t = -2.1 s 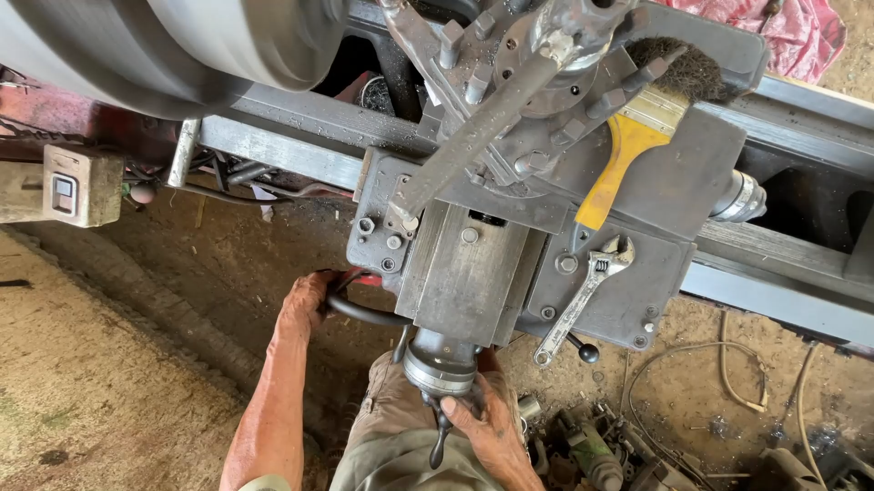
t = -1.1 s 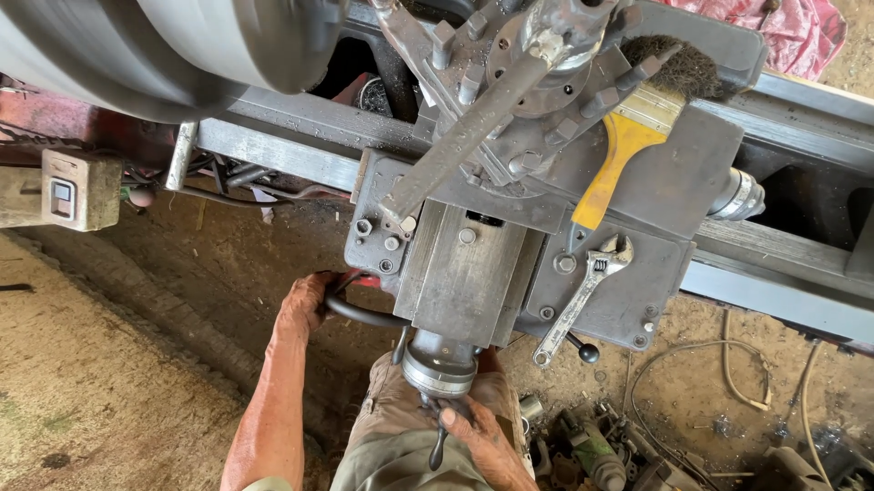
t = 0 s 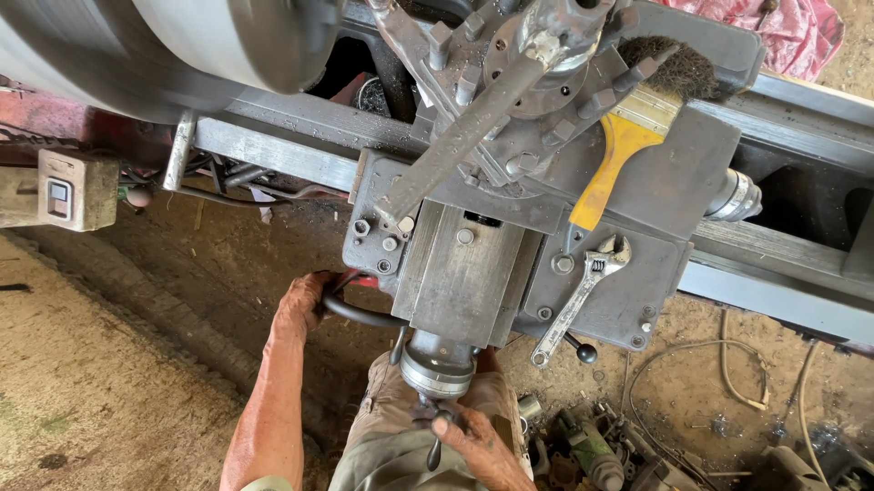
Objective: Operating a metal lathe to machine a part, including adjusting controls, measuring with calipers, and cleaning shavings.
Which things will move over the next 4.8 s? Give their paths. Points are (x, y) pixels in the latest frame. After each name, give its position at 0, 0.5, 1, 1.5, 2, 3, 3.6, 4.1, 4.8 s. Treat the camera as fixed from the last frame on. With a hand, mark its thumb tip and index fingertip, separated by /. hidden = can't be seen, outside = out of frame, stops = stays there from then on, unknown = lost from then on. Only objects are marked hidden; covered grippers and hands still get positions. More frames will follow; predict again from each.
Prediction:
ball crank handle with silver dial: (437, 411) (436, 413) (436, 414) (423, 411) (425, 404) (429, 398) (429, 404) (422, 396) (418, 403)
left hand: (335, 274)/(342, 278) (336, 276)/(341, 282) (336, 275)/(342, 279) (336, 273)/(343, 276) (334, 273)/(342, 276) (331, 289)/(339, 276) (321, 287)/(337, 268) (334, 307)/(333, 264) (338, 310)/(329, 268)
right hand: (433, 412)/(410, 406) (420, 437)/(405, 430) (417, 431)/(401, 459) (397, 434)/(390, 466) (384, 379)/(376, 404) (403, 376)/(407, 410) (401, 421)/(455, 370) (463, 404)/(413, 384) (441, 385)/(406, 394)

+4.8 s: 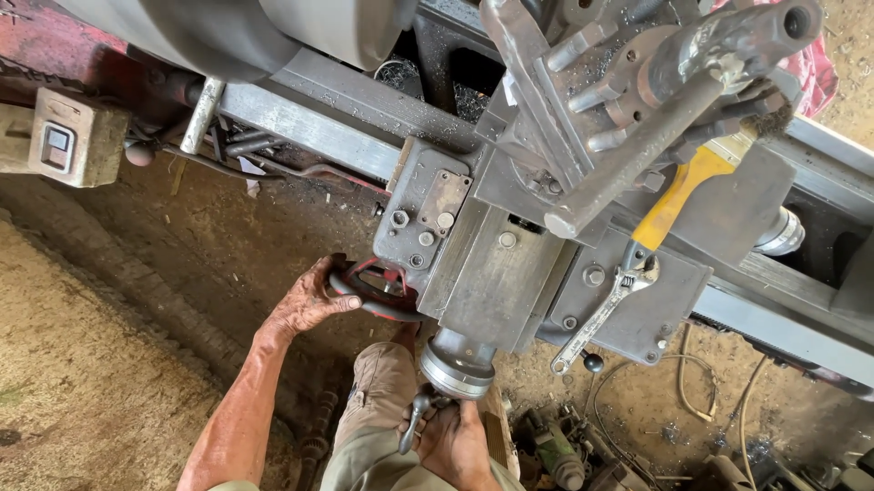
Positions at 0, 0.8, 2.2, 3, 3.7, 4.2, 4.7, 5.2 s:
ball crank handle with silver dial: (433, 401) (436, 405) (445, 404) (447, 406) (450, 407) stops
right hand: (457, 384)/(421, 391) (462, 385)/(418, 387) (427, 412)/(465, 376) (437, 416)/(467, 369) (447, 420)/(449, 383) (454, 421)/(458, 376) (462, 389)/(487, 354) (466, 389)/(483, 354)

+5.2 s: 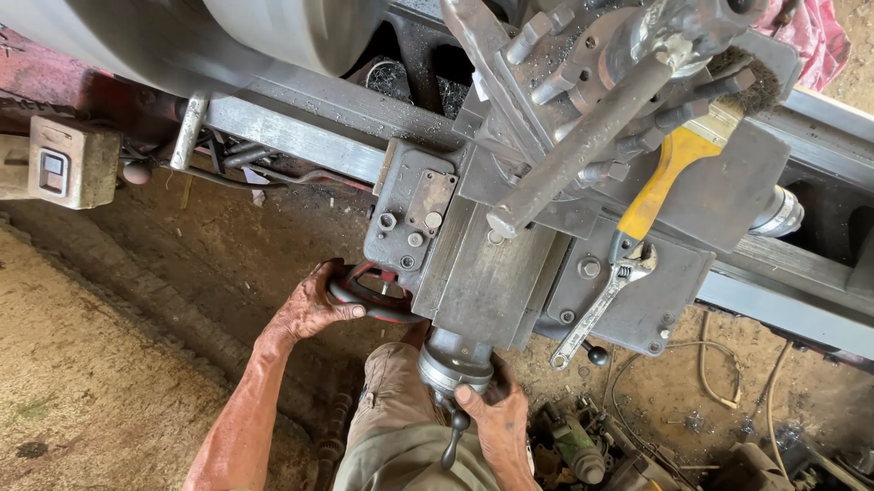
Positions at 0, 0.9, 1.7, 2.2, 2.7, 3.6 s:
left hand: (364, 311)/(347, 262) (368, 312)/(348, 266) (369, 314)/(346, 266) (372, 315)/(343, 266) (375, 316)/(339, 265) (382, 322)/(346, 275)
right hand: (459, 390)/(479, 352) (462, 391)/(478, 351) (469, 392)/(471, 351) (476, 394)/(466, 349) (483, 394)/(460, 353) (493, 376)/(463, 349)

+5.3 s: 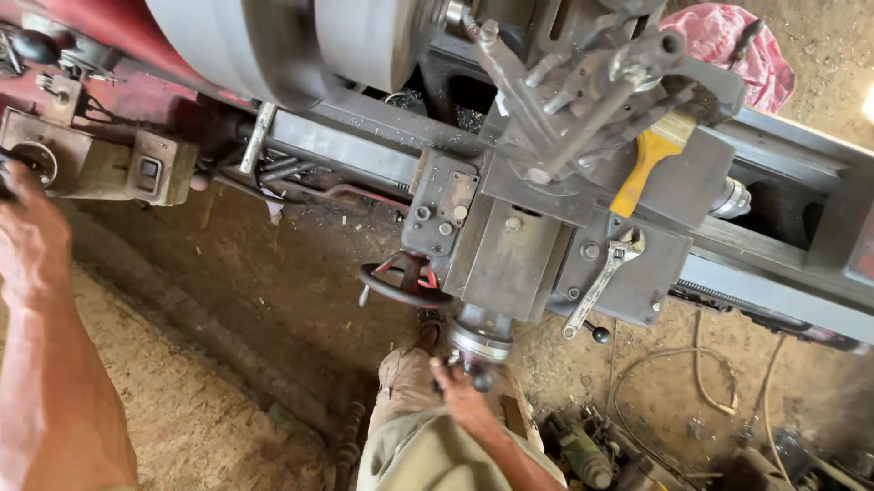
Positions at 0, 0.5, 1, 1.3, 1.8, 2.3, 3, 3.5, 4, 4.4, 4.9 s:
steel vernier caliper: hidden hidden hidden hidden hidden hidden hidden hidden hidden (405, 270) (533, 247)
rotary switch with black handle: (19, 164) hidden hidden hidden hidden hidden (7, 139) (7, 139) hidden hidden hidden
right hand: (436, 373)/(438, 357) (437, 366)/(437, 376) (431, 366)/(433, 366) (428, 378)/(425, 401) (432, 372)/(422, 386) (432, 360)/(428, 378) (454, 449)/(460, 401) (457, 388)/(453, 397) (502, 417)/(493, 414) (631, 312)/(634, 268) (600, 288)/(596, 268)

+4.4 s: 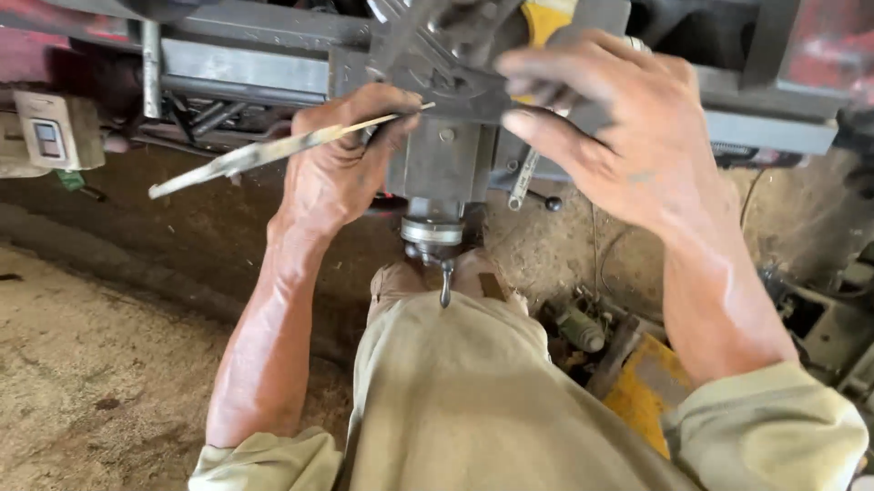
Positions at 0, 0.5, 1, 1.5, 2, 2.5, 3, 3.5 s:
steel vernier caliper: (294, 145) (443, 111) (449, 105) (453, 106) (448, 106) (452, 109) (455, 113) (626, 173)
left hand: (417, 124)/(418, 113) (458, 138)/(439, 150) (460, 133)/(437, 144) (458, 135)/(440, 142) (454, 137)/(433, 146) (453, 136)/(436, 142) (455, 133)/(447, 131) (452, 248)/(431, 240)
right hand: (505, 123)/(503, 79) (499, 124)/(492, 105) (504, 118)/(522, 116) (505, 118)/(525, 117) (500, 116)/(531, 123) (505, 121)/(524, 124) (508, 121)/(522, 124) (652, 151)/(639, 163)

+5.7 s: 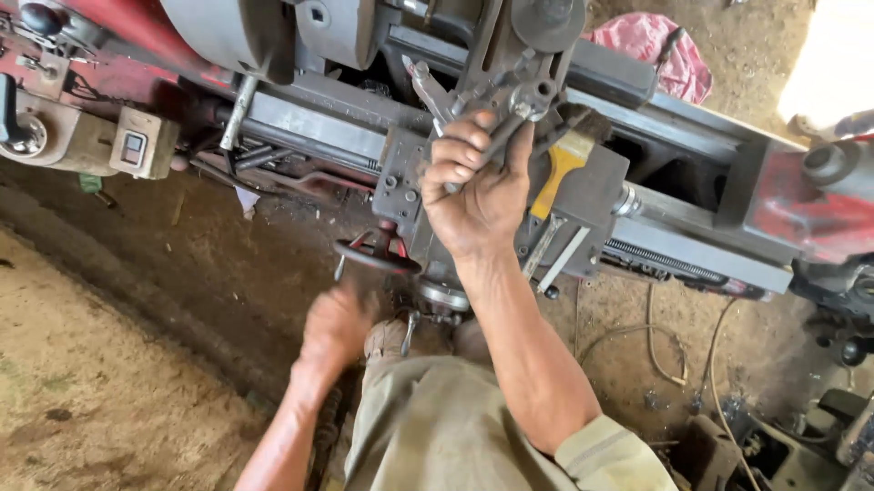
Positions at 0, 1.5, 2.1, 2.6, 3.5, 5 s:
square tool post with cutting tool: (503, 120) (510, 137) (515, 115) (508, 114) stops
steel tool post clamp lever: (489, 147) (600, 35) (614, 40) (610, 114) (585, 110) (601, 136)
left hand: (381, 295)/(356, 299) (544, 187)/(467, 112) (491, 182)/(479, 51) (435, 169)/(391, 122) (422, 447)/(402, 463) (355, 280)/(323, 280)
right hand: (531, 126)/(489, 123) (617, 74)/(542, 49) (584, 58)/(557, 40) (618, 115)/(640, 132) (611, 122)/(640, 141) (571, 125)/(559, 144)

